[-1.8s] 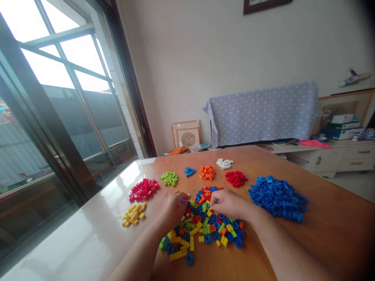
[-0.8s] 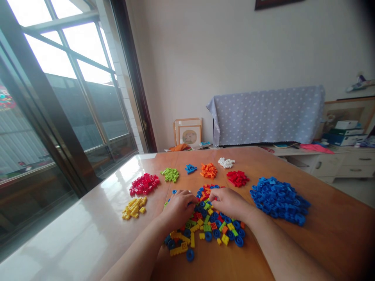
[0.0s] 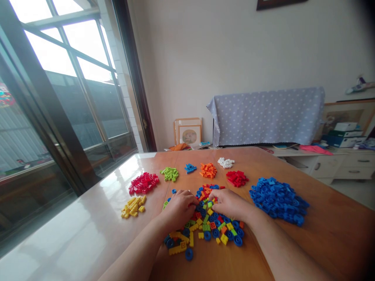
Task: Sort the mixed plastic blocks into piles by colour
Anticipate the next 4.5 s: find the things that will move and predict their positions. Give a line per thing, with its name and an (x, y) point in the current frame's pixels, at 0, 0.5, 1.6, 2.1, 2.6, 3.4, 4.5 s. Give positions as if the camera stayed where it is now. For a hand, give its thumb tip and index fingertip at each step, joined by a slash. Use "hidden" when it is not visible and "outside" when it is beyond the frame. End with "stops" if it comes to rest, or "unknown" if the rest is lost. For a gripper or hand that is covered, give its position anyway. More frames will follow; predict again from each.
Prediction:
lime green block: hidden hidden hidden (194, 202) (192, 203) (194, 202) (170, 184)
small lime green block: (210, 205) (212, 201) hidden (206, 200) (202, 201) (201, 201) hidden
left hand: (193, 207)/(199, 208) (193, 209)/(201, 210) (194, 212)/(204, 213) (197, 208)/(201, 201) (198, 208)/(201, 200) (197, 208)/(202, 201) (172, 187)/(174, 181)
right hand: (216, 207)/(211, 202) (212, 207)/(208, 204) (211, 211)/(209, 211) (210, 203)/(208, 203) (204, 205)/(203, 204) (204, 204)/(207, 206) (210, 199)/(210, 202)

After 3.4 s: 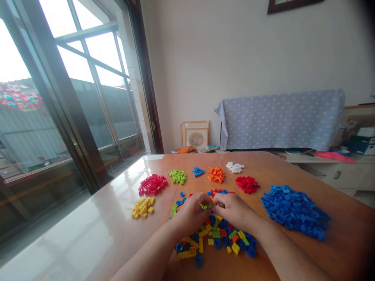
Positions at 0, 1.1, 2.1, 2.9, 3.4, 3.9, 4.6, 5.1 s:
lime green block: (204, 207) (179, 187) (177, 173) (179, 173) hidden hidden hidden hidden
left hand: (207, 212)/(212, 206) (181, 190)/(183, 184) (176, 180)/(177, 176) (180, 176)/(179, 172) (197, 190)/(194, 187) (195, 194)/(194, 194) (191, 193)/(193, 193) (191, 192)/(193, 193)
right hand: (214, 209)/(217, 211) (220, 205)/(220, 208) (222, 199)/(221, 203) (223, 199)/(222, 202) (229, 205)/(225, 207) (223, 207)/(219, 207) (215, 212)/(214, 209) (218, 206)/(216, 207)

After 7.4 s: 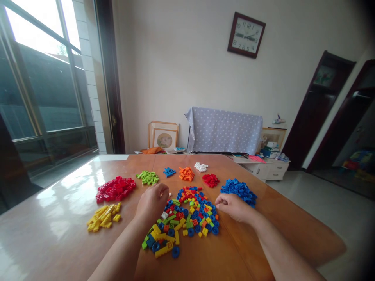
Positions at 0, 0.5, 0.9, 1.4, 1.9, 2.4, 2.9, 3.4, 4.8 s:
small yellow block: hidden hidden (202, 197) (203, 197) (197, 195) (179, 198) (150, 204) (129, 214) hidden
left hand: (167, 191)/(168, 193) (167, 191)/(168, 194) (166, 192)/(168, 194) (168, 195)/(169, 197) (172, 201)/(174, 200) (175, 198)/(175, 195) (111, 180)/(112, 180) (74, 193)/(82, 192) (130, 179)/(137, 180)
right hand: (219, 206)/(218, 207) (208, 207)/(208, 208) (204, 199)/(205, 198) (205, 200)/(202, 197) (199, 198)/(196, 195) (180, 201)/(179, 198) (154, 208)/(150, 204) (132, 211)/(132, 201) (203, 196)/(200, 194)

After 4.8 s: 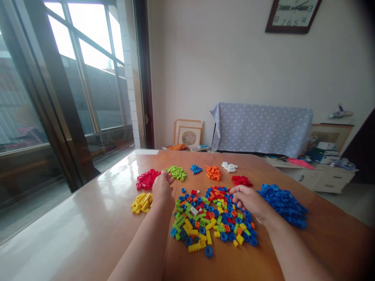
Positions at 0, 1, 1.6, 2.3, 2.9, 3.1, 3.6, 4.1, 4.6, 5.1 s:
small orange block: hidden hidden hidden hidden hidden (230, 210) (231, 210) (226, 190) (217, 175) (216, 171)
left hand: (165, 172)/(169, 173) (196, 180)/(193, 183) (206, 189)/(203, 193) (206, 189)/(204, 193) (203, 191)/(203, 194) (203, 194)/(203, 196) (210, 203)/(207, 195) (212, 208)/(209, 199) (198, 198)/(199, 194) (190, 193)/(192, 192)
right hand: (235, 198)/(231, 195) (234, 200)/(228, 197) (235, 213)/(231, 209) (232, 210)/(232, 209) (234, 214)/(233, 211) (235, 216)/(233, 211) (235, 213)/(234, 210) (226, 193)/(228, 193) (217, 177)/(219, 178) (217, 173)/(217, 173)

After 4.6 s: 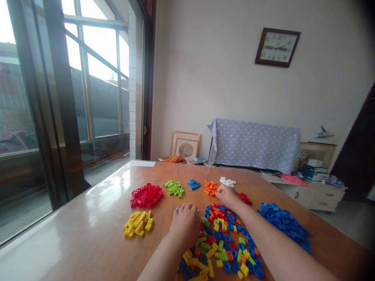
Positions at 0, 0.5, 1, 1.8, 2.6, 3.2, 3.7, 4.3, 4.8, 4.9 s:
left hand: (199, 219)/(199, 214) (191, 213)/(193, 211) (178, 211)/(181, 208) (187, 208)/(190, 205) (203, 215)/(203, 208) (199, 212)/(199, 210) (194, 211)/(194, 206) (168, 204)/(168, 196) (172, 208)/(174, 203) (174, 210)/(175, 208)
right hand: (218, 194)/(219, 195) (217, 189)/(217, 189) (229, 208)/(228, 209) (231, 212)/(229, 213) (231, 213)/(228, 215) (236, 206)/(233, 208) (239, 203)/(237, 206) (237, 204)/(235, 208) (240, 202)/(237, 205) (240, 202)/(237, 205)

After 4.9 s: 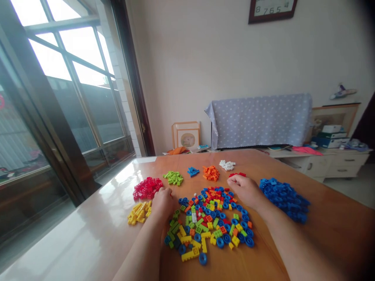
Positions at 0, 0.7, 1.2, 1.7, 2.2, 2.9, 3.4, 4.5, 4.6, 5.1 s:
small red block: hidden (206, 196) (234, 177) (238, 181) hidden hidden hidden hidden hidden hidden
small red block: hidden hidden hidden hidden hidden hidden (220, 191) (219, 186) (226, 179) hidden
left hand: (171, 197)/(173, 196) (203, 203)/(202, 189) (190, 187)/(186, 181) (176, 182)/(174, 180) (178, 183)/(176, 182) (181, 183)/(179, 183) (183, 183)/(180, 184) (205, 197)/(207, 194) (203, 195)/(204, 192) (192, 187)/(190, 189)
right hand: (230, 182)/(229, 186) (208, 202)/(203, 201) (233, 181)/(233, 178) (239, 183)/(239, 181) (240, 183)/(241, 179) (239, 184)/(238, 181) (223, 194)/(218, 190) (223, 186)/(220, 183) (229, 181)/(228, 178) (238, 187)/(239, 188)

